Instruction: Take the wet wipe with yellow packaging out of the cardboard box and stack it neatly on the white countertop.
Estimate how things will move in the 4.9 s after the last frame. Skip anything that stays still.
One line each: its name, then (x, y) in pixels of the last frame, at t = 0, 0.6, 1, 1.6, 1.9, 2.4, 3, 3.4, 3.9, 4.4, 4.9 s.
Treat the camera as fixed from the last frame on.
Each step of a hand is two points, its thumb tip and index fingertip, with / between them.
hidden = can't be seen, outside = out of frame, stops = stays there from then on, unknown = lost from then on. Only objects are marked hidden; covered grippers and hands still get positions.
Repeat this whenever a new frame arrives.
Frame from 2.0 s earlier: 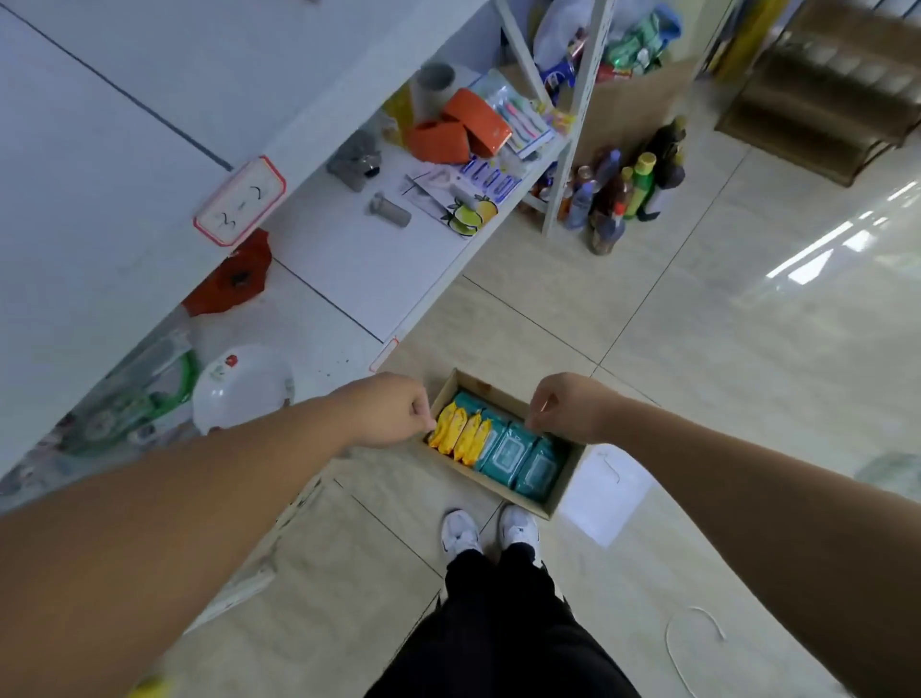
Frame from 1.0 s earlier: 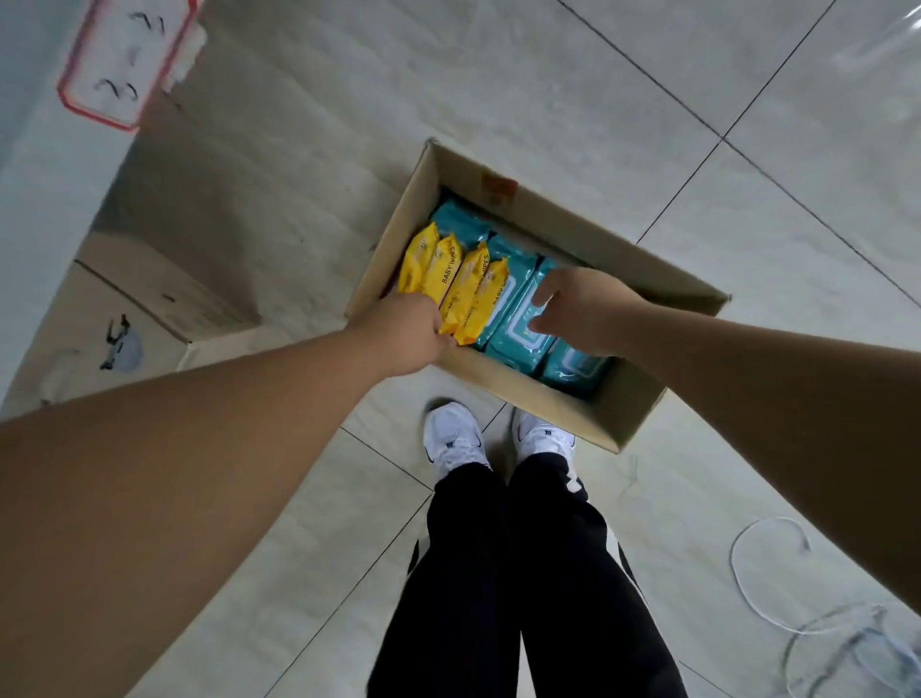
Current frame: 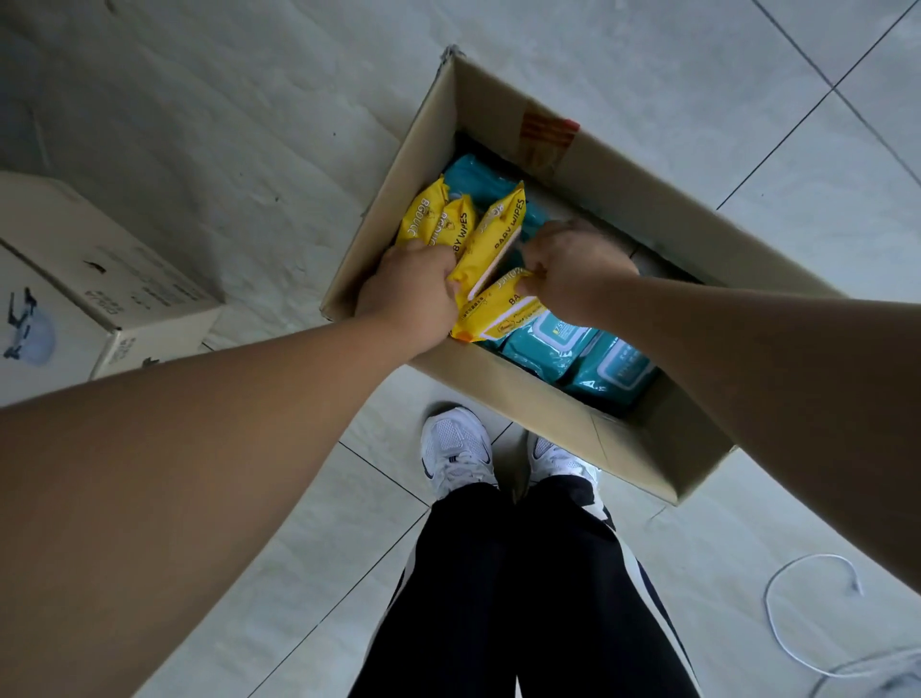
yellow baby wipes pack: (498, 307) (553, 342) hidden hidden hidden hidden hidden hidden hidden hidden hidden
yellow baby wipes pack: (488, 243) (472, 224) hidden hidden hidden hidden hidden hidden hidden hidden hidden
left hand: (455, 279)/(443, 285) (372, 204)/(359, 213) unknown
right hand: (516, 282)/(534, 277) (607, 276)/(635, 302) unknown

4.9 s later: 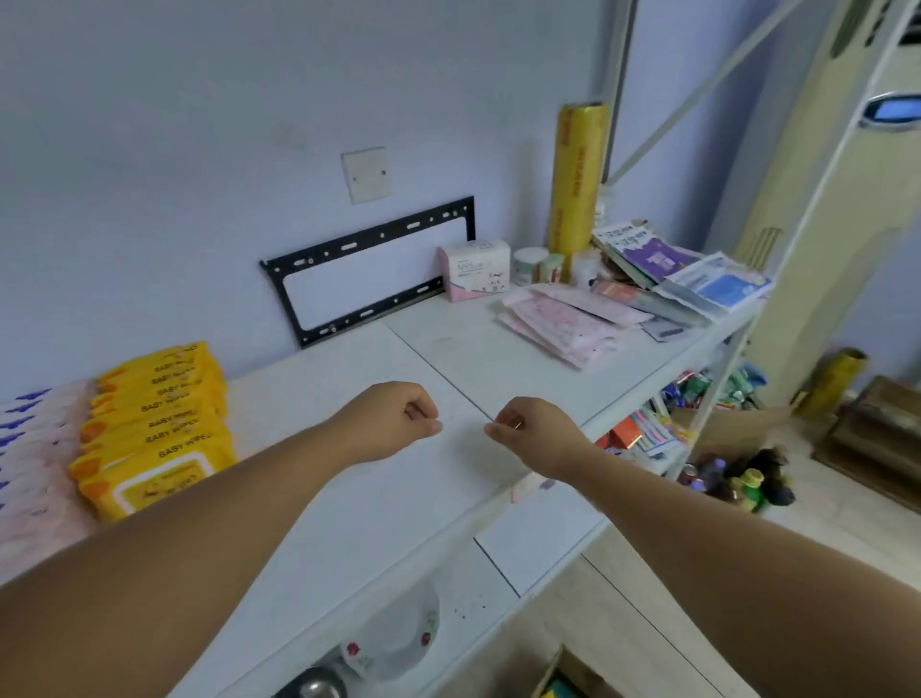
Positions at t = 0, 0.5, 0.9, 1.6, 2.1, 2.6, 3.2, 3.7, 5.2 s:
yellow baby wipes pack: outside outside outside outside outside outside outside outside (263, 518)
yellow baby wipes pack: outside outside outside outside outside outside outside (624, 692) (248, 464)
left hand: (441, 425)/(432, 421) (630, 528)/(620, 524) (618, 632)/(611, 630) outside outside outside outside (604, 676)/(601, 678) (230, 439)/(221, 446)
right hand: (487, 424)/(501, 431) (682, 514)/(693, 524) (694, 652)/(697, 647) outside outside outside outside outside (299, 456)/(309, 468)

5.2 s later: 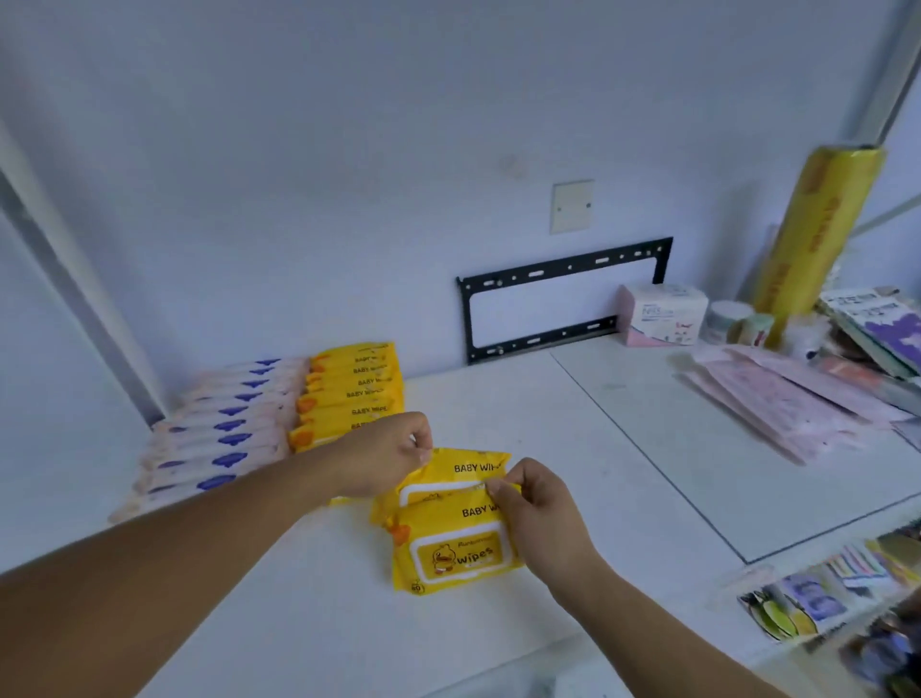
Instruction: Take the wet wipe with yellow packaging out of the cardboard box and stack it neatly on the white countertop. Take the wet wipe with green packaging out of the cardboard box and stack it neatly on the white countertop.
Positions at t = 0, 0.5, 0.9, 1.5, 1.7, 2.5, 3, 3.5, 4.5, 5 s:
yellow baby wipes pack: (455, 541) (354, 519) (364, 517) (376, 496) (378, 502) hidden hidden hidden hidden hidden
yellow baby wipes pack: (445, 479) (359, 464) (367, 465) (373, 449) (377, 455) hidden hidden hidden hidden hidden
left hand: (432, 450)/(426, 455) (338, 448)/(331, 452) (341, 543)/(349, 432) (353, 522)/(354, 421) (368, 519)/(364, 425) outside/(863, 677) outside outside outside outside
right hand: (493, 485)/(506, 503) (393, 465)/(397, 483) (357, 531)/(399, 483) (374, 502)/(416, 470) (395, 502)/(438, 459) outside outside outside outside outside

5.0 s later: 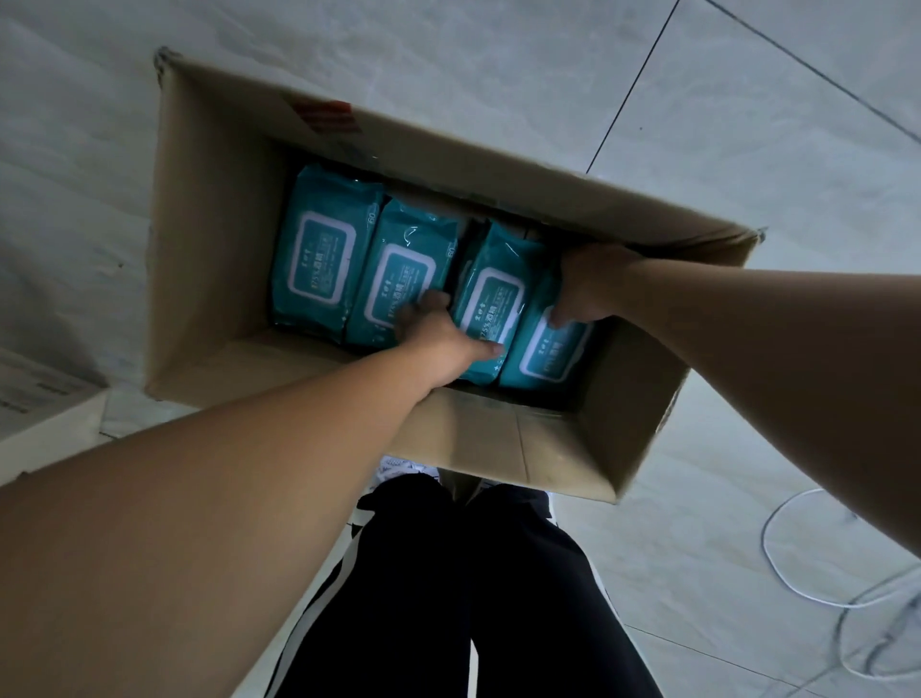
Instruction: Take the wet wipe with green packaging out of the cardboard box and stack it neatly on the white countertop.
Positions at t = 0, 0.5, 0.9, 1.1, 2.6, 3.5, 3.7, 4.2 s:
green wet wipes pack: (553, 338) (548, 354) (536, 364) (575, 421) hidden hidden hidden hidden
green wet wipes pack: (492, 304) (489, 302) (472, 292) (449, 284) hidden hidden hidden hidden
left hand: (503, 346)/(446, 301) (498, 341)/(465, 319) (476, 342)/(441, 295) (453, 361)/(413, 291) unknown
right hand: (546, 325)/(570, 286) (532, 357)/(549, 303) (552, 383)/(553, 316) (608, 442)/(613, 359) unknown

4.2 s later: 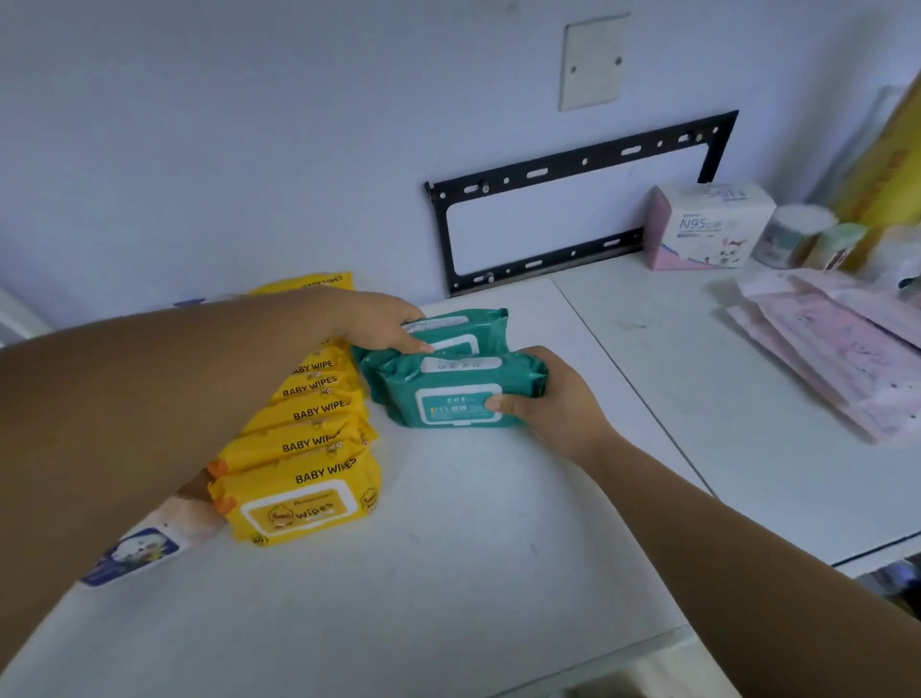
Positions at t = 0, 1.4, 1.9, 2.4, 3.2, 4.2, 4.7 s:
green wet wipes pack: (460, 391) (442, 367) stops
left hand: (435, 355)/(427, 346) (533, 366)/(533, 358) outside outside outside outside outside
right hand: (492, 402)/(507, 367) (601, 422)/(621, 413) outside outside outside outside outside

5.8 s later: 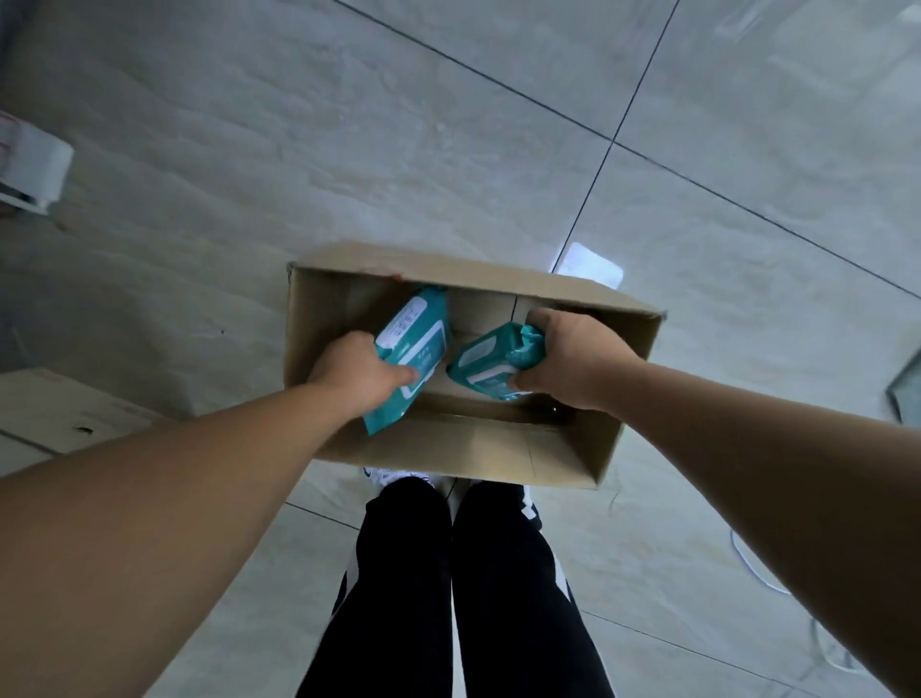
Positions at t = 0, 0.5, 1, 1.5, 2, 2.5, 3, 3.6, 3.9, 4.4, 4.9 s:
green wet wipes pack: (497, 360) (548, 375) hidden hidden hidden hidden hidden hidden hidden hidden hidden
green wet wipes pack: (409, 354) (383, 388) hidden hidden hidden hidden hidden hidden hidden hidden hidden
left hand: (418, 375)/(391, 366) (396, 411)/(357, 391) unknown
right hand: (513, 385)/(522, 346) (572, 409)/(587, 360) unknown

